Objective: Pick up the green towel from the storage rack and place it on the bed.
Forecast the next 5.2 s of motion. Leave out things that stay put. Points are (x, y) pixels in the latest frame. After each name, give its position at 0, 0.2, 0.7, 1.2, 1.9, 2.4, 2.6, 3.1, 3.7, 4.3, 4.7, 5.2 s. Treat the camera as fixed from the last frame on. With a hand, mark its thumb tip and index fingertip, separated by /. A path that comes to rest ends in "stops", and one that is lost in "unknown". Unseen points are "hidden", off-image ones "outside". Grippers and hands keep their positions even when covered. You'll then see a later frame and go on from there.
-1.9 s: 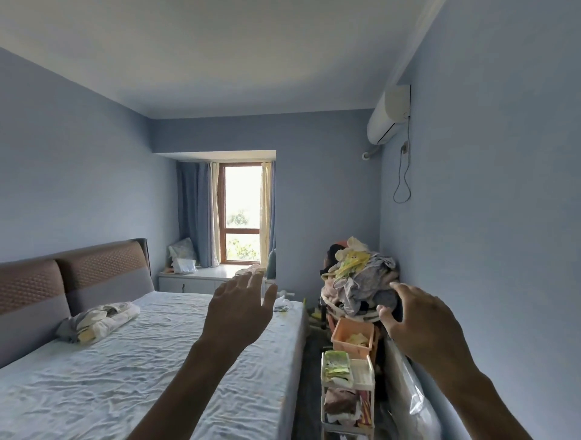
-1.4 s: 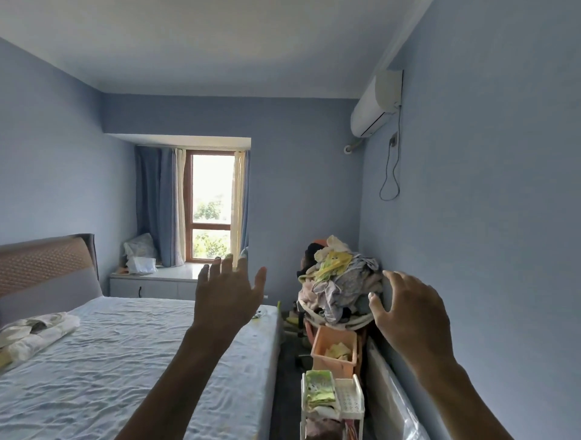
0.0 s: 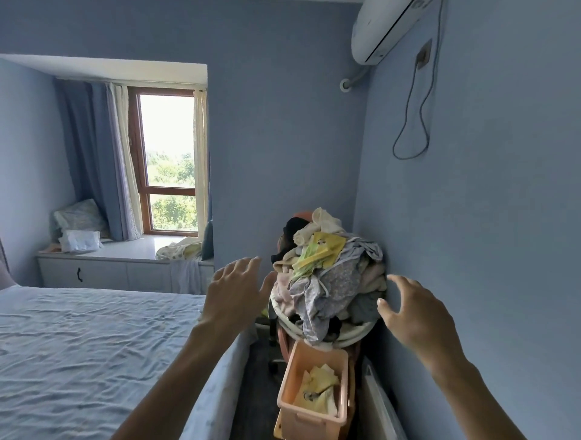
green towel with soccer print: outside outside outside outside outside outside outside outside (242, 297) (50, 360) hidden hidden
left hand: (275, 271)/(262, 255) (270, 268)/(263, 257) (272, 385)/(273, 371) outside outside outside outside (265, 434)/(269, 426) (228, 290)/(228, 281) outside unknown
right hand: (379, 295)/(389, 270) (349, 295)/(354, 273) (324, 384)/(323, 370) outside outside outside outside outside (256, 289)/(251, 280) (89, 320)/(71, 306) unknown

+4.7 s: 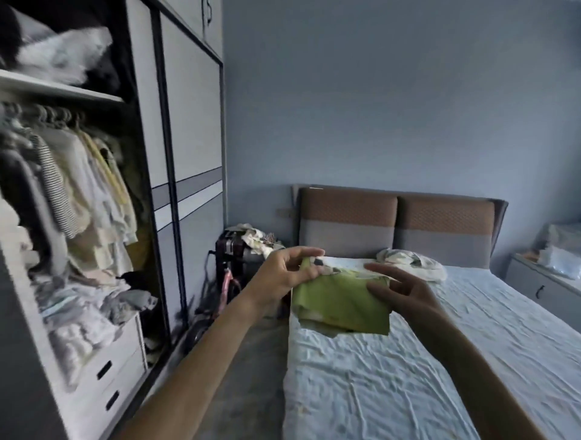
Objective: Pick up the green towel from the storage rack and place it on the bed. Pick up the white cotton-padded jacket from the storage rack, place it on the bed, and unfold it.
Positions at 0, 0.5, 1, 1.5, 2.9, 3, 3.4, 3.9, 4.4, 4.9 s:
green towel with soccer print: (341, 297) (231, 252) (249, 209) (256, 195) (341, 201) (345, 207) (349, 252) (336, 289) (336, 274) hidden
left hand: (325, 271)/(327, 256) (217, 236)/(220, 224) (239, 200)/(242, 194) (249, 187)/(252, 184) (343, 200)/(347, 198) (346, 207)/(351, 206) (349, 252)/(354, 252) (331, 286)/(336, 288) (339, 269)/(346, 269) (368, 189)/(375, 190)
right hand: (371, 286)/(361, 265) (246, 234)/(248, 230) (262, 203)/(261, 199) (267, 192)/(266, 189) (349, 203)/(351, 203) (351, 212)/(354, 211) (350, 257)/(355, 257) (333, 294)/(336, 295) (341, 277)/(346, 278) (372, 194)/(375, 192)

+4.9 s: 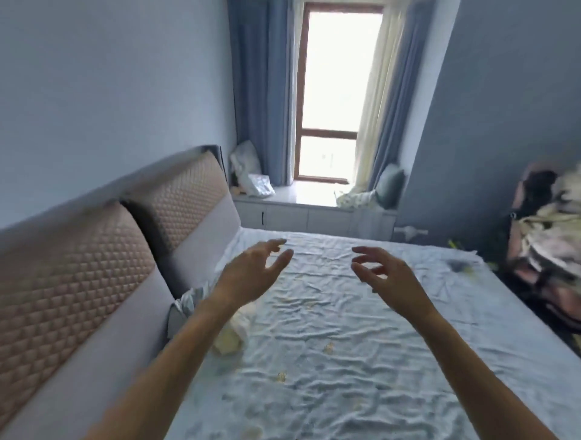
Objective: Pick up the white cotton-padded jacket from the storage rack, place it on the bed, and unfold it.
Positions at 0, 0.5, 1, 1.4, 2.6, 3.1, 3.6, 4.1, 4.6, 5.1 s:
left hand: (289, 251)/(287, 238) (318, 140)/(297, 141) (440, 163)/(416, 147) unknown
right hand: (351, 266)/(349, 252) (429, 154)/(448, 131) outside unknown

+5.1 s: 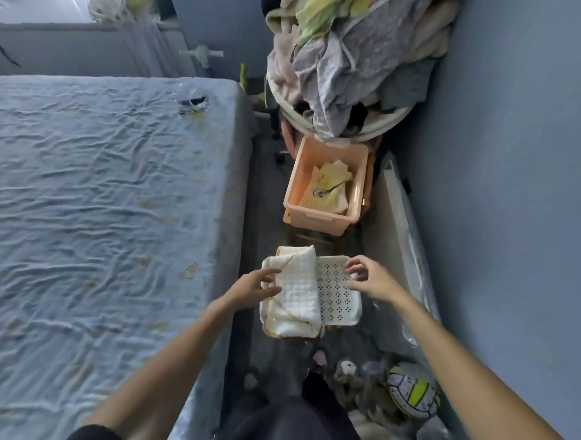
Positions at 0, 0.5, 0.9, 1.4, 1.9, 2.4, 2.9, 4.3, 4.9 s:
white quilted jacket with yellow trim: (293, 291) (294, 286) (296, 285) (293, 226) (172, 82) hidden hidden hidden hidden
left hand: (282, 289)/(282, 272) (283, 287)/(281, 273) (287, 287)/(285, 271) (279, 228)/(275, 206) (108, 22)/outside unknown
right hand: (345, 288)/(346, 273) (308, 296)/(311, 282) (309, 297)/(311, 277) (310, 233)/(309, 210) (206, 31)/(201, 7) unknown

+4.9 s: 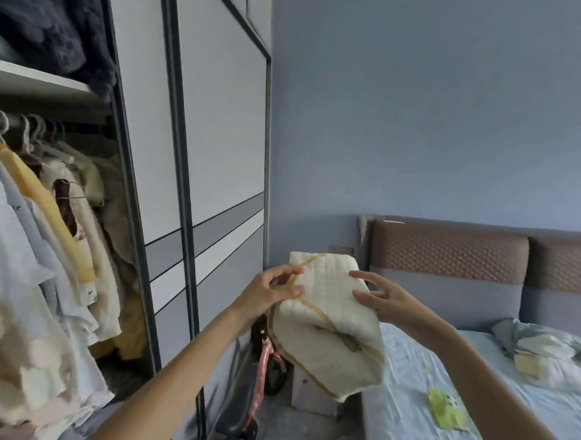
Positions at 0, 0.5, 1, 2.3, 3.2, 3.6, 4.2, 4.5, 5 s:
white quilted jacket with yellow trim: (327, 321) (332, 245) (338, 225) (502, 273) (527, 396) (524, 410) (529, 411) (543, 438) (542, 437)
left hand: (307, 291)/(307, 273) (321, 227)/(322, 219) (333, 213)/(335, 208) (500, 265)/(511, 261) (521, 382)/(534, 383) (514, 397)/(526, 399) (528, 399)/(532, 404) (523, 409)/(531, 409) (521, 410)/(533, 414)
right hand: (353, 294)/(348, 276) (347, 232)/(345, 224) (350, 221)/(353, 215) (509, 275)/(529, 276) (535, 405)/(551, 408) (524, 407)/(540, 409) (552, 425)/(555, 426) outside outside

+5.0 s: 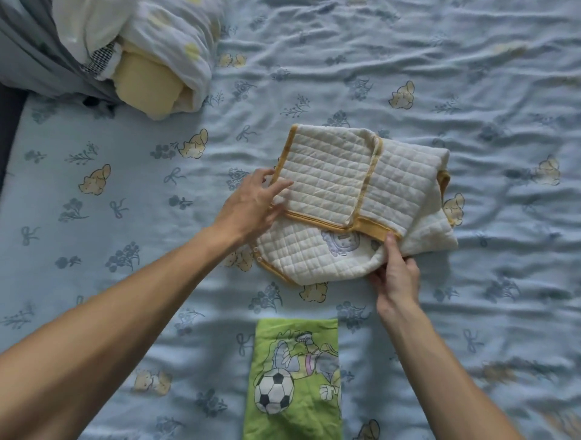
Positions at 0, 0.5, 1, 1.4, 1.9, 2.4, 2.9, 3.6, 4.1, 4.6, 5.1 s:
white quilted jacket with yellow trim: (350, 205) (344, 213) (355, 219) (359, 219) (339, 191) (339, 191) (340, 189) (335, 185) stops
left hand: (288, 201)/(291, 177) (325, 197)/(351, 164) (328, 190)/(365, 151) (340, 164)/(344, 161) (291, 165)/(302, 142) (331, 183)/(356, 127) (334, 155)/(341, 121) (288, 145)/(272, 92) (311, 191)/(281, 124) stops
right hand: (382, 231)/(383, 241) (373, 217)/(376, 212) (409, 204)/(417, 195) (402, 202)/(410, 192) (391, 159)/(410, 139) (383, 197)/(400, 165) (386, 214)/(398, 168) (385, 213)/(397, 168) (331, 167)/(328, 108) (309, 141)/(308, 108) (306, 156)/(308, 116)

